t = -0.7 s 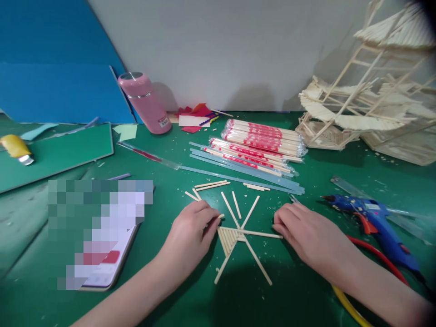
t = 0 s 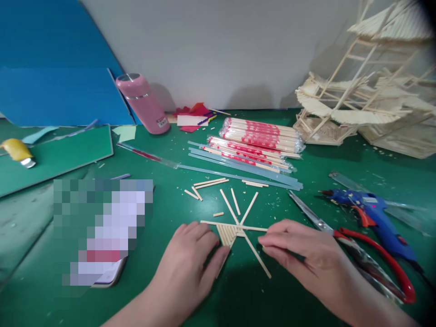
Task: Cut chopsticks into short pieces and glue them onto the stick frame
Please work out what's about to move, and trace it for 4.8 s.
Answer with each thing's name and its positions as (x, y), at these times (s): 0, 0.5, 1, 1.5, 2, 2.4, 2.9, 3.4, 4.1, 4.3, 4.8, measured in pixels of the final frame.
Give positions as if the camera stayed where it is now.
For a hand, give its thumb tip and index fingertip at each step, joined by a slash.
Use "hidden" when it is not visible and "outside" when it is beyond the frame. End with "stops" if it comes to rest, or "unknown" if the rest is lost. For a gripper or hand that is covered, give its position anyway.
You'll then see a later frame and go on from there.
short chopstick piece: (261, 241) (252, 239) (246, 235) (247, 231) stops
left hand: (224, 244)/(220, 252) (234, 253)/(234, 261) (237, 244)/(238, 253) (238, 243)/(243, 244) (238, 244)/(245, 242) (241, 244)/(246, 242) (241, 245)/(246, 240) (238, 242)/(244, 242) (238, 243)/(244, 244) (238, 241)/(244, 244) (236, 235)/(239, 250)
right hand: (271, 249)/(257, 248) (260, 242)/(251, 240) (258, 236)/(250, 235) (257, 235)/(250, 230) (257, 233)/(251, 228) (258, 233)/(252, 224) (258, 232)/(253, 234) (259, 232)/(254, 235) stops

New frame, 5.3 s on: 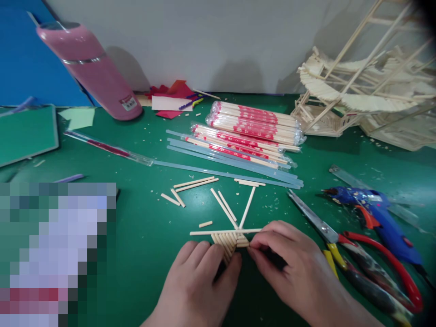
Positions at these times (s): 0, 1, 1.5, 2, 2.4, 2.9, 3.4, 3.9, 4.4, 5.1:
short chopstick piece: (243, 245) (242, 247) (243, 247) (242, 247) (253, 310) stops
short chopstick piece: (206, 223) (206, 223) (210, 222) (215, 223) (230, 250) (246, 266) (246, 250) (244, 246) stops
left hand: (231, 259)/(233, 270) (216, 250)/(221, 253) (204, 220)/(201, 232) (211, 224)/(210, 234) (224, 245)/(226, 262) (232, 268)/(239, 283) (218, 272)/(219, 287) (229, 275)/(232, 284) (232, 272)/(234, 282) (233, 271)/(241, 268)
right hand: (259, 246)/(251, 252) (257, 252)/(252, 251) (256, 252)/(252, 252) (253, 249)/(248, 258) (263, 292)/(261, 302) (256, 277)/(248, 274) (257, 255)/(252, 261) (255, 251)/(248, 255) stops

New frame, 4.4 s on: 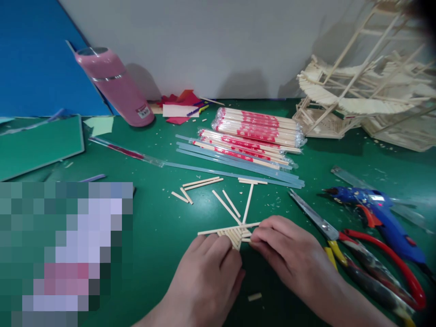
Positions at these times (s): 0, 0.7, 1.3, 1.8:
left hand: (236, 262)/(237, 272) (237, 261)/(244, 260) (238, 264)/(245, 252) (235, 264)/(245, 253)

